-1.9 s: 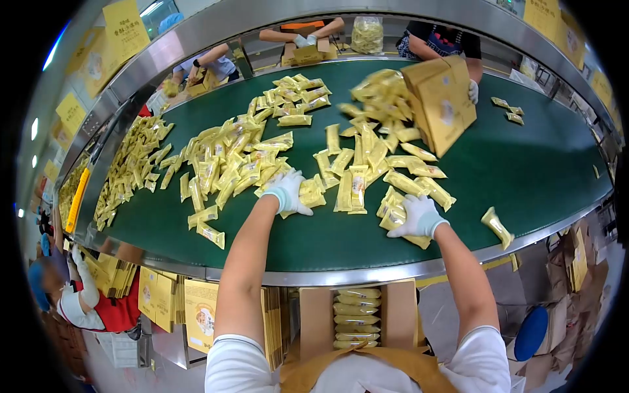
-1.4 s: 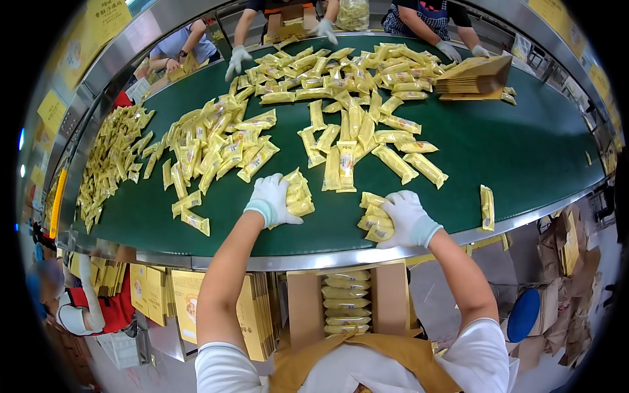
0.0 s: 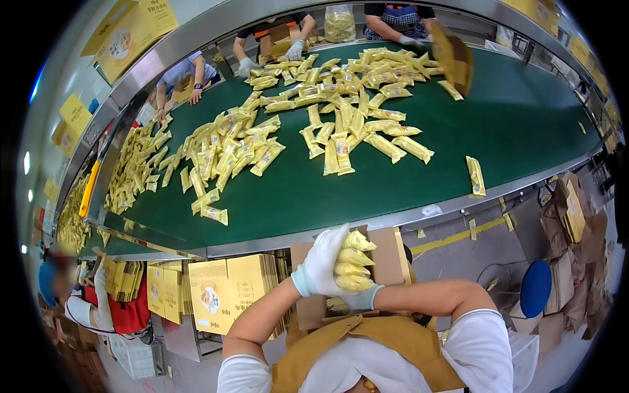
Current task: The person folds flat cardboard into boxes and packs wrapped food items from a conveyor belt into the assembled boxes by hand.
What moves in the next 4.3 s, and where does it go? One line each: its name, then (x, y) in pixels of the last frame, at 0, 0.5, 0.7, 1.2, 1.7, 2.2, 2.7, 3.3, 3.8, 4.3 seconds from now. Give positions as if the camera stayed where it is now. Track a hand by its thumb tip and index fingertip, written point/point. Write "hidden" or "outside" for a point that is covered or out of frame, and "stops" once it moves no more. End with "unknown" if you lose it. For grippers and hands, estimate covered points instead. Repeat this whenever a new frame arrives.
bunch of yellow snack packets: (354, 261) (351, 260) (350, 257) (348, 264) (347, 265) (328, 260) stops
yellow snack packet: (476, 176) (476, 176) (476, 176) (476, 176) (476, 176) (476, 176) (469, 164) hidden hidden hidden
bunch of yellow snack packets: hidden hidden hidden hidden hidden hidden hidden (326, 174) (338, 187) (335, 187)
left hand: (357, 287)/(350, 227) (345, 264)/(351, 236) (342, 270)/(350, 240) (343, 265)/(338, 248) (340, 264)/(335, 245) (317, 258)/(317, 242) (219, 192)/(204, 186) (300, 184)/(290, 166) (263, 197)/(260, 197) (281, 176)/(280, 150)
right hand: (338, 307)/(322, 285) (345, 318)/(337, 288) (344, 316)/(339, 292) (405, 277)/(388, 247) (401, 291)/(382, 251) (434, 238)/(426, 201) (465, 158)/(472, 152) (314, 171)/(320, 150) (344, 192)/(342, 170) (337, 193)/(342, 173)

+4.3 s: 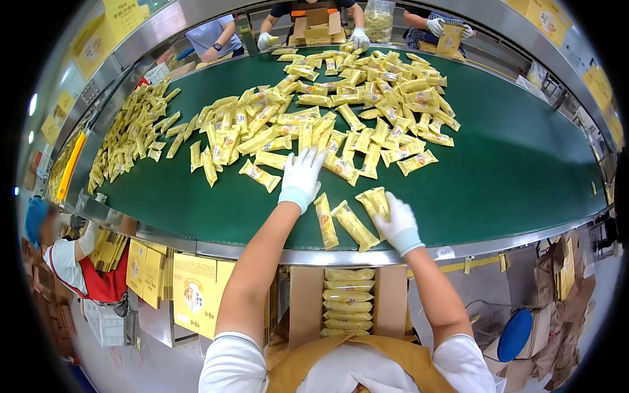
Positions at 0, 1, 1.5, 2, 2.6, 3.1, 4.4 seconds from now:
yellow cardboard box: (348, 303) (348, 303) (348, 303) (348, 303) (348, 303) (348, 303) (337, 288)
bunch of yellow snack packets: hidden (334, 226) (333, 222) (320, 232) (287, 219) (339, 297) (354, 274)
bunch of yellow snack packets: (376, 208) (379, 203) (379, 201) (377, 222) (339, 300) (320, 337) (327, 314)
left hand: (317, 182)/(322, 152) (326, 228)/(342, 220) (320, 223)/(325, 215) (316, 247)/(320, 213) (292, 245)/(274, 199) (336, 315)/(344, 284) (266, 290)/(270, 278)
right hand: (378, 216)/(388, 195) (395, 208)/(389, 196) (394, 208)/(389, 196) (377, 241)/(388, 201) (352, 319)/(340, 281) (333, 340)/(322, 320) (387, 274)/(386, 268)

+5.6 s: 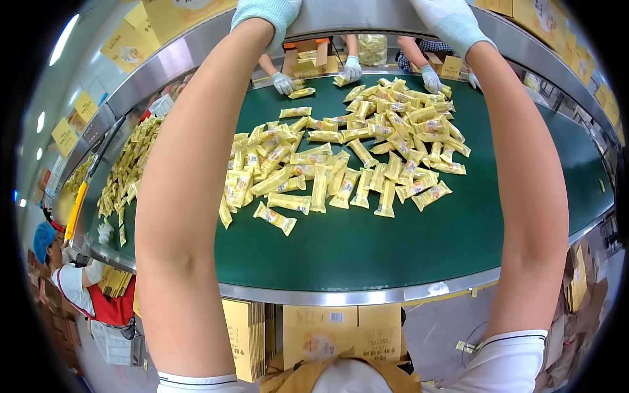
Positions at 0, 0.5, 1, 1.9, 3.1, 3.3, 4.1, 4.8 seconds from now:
yellow cardboard box: (342, 334) (342, 334) (342, 322) (504, 197) (393, 154) (354, 161) (336, 200) (334, 210)
left hand: outside (300, 339)/(283, 316) (298, 324)/(280, 313) (331, 310)/(337, 271) unknown
right hand: outside (401, 324)/(409, 314) (388, 324)/(399, 308) (506, 247)/(509, 242) (422, 191)/(423, 184) (400, 205)/(399, 195) (379, 239)/(375, 223) (334, 284)/(340, 267)

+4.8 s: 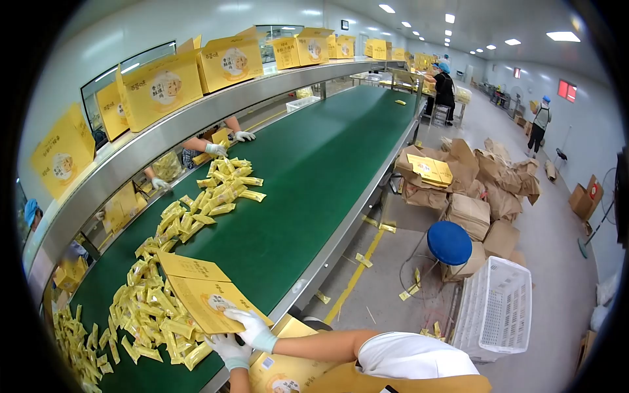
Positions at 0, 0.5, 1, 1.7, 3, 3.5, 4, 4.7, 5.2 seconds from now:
yellow cardboard box: (208, 292) (277, 337) (288, 349) (304, 364) (285, 362) (264, 366) (290, 375) (282, 384) (275, 392)
left hand: (252, 341)/(227, 323) outside/(181, 387) unknown
right hand: (237, 322)/(229, 308) (316, 314)/(305, 303) unknown

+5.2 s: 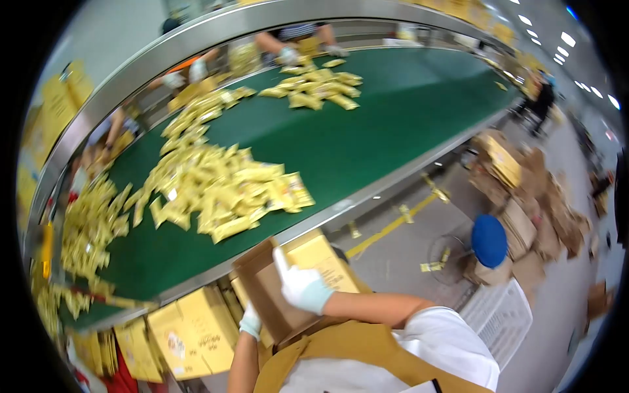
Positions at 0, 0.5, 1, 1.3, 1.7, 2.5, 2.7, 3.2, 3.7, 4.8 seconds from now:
bunch of yellow snack packets: hidden hidden hidden hidden hidden (202, 215) (224, 220) (241, 223) (224, 241) (205, 233)
bunch of yellow snack packets: hidden hidden hidden hidden (282, 192) (294, 186) (281, 199) (298, 179) (295, 195) (255, 188)
left hand: (255, 295)/(261, 291) (239, 296)/(234, 291) (238, 219)/(219, 196) (229, 217)/(222, 195) (211, 237)/(210, 226) (210, 221)/(198, 214) (231, 229)/(216, 222) (243, 240)/(231, 228) (232, 255)/(212, 227) (212, 250)/(194, 227)
right hand: (288, 283)/(282, 248) (312, 266)/(308, 248) (265, 209)/(274, 180) (261, 207)/(258, 181) (282, 217)/(271, 197) (297, 197)/(299, 178) (283, 213)/(289, 198) (304, 190)/(309, 179) (301, 210)/(303, 178) (236, 193)/(246, 189)

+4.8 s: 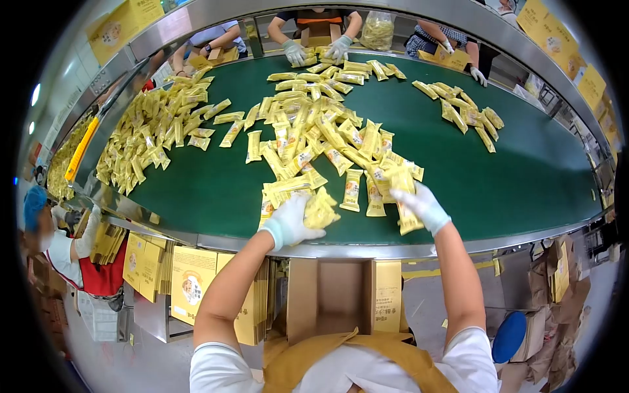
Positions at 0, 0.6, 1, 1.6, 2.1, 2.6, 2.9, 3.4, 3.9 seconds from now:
bunch of yellow snack packets: (318, 209) (316, 220) (319, 228) (317, 215) (315, 266) (341, 285) (337, 285) (333, 278) (328, 279)
bunch of yellow snack packets: (404, 196) (374, 216) (389, 232) (383, 223) (319, 318) (318, 322) (316, 320) (314, 322) (307, 305)
left hand: (320, 233)/(306, 194) (310, 244)/(305, 211) (317, 251)/(311, 217) (320, 239)/(302, 190) (314, 313)/(323, 232) (335, 293)/(344, 264) (332, 301)/(340, 264) (325, 300)/(339, 269) (326, 284)/(327, 273)
right hand: (389, 194)/(391, 189) (372, 237)/(381, 202) (388, 258)/(394, 223) (375, 251)/(396, 205) (334, 330)/(313, 292) (327, 339)/(313, 308) (324, 321)/(317, 305) (322, 330)/(324, 316) (272, 382)/(227, 321)

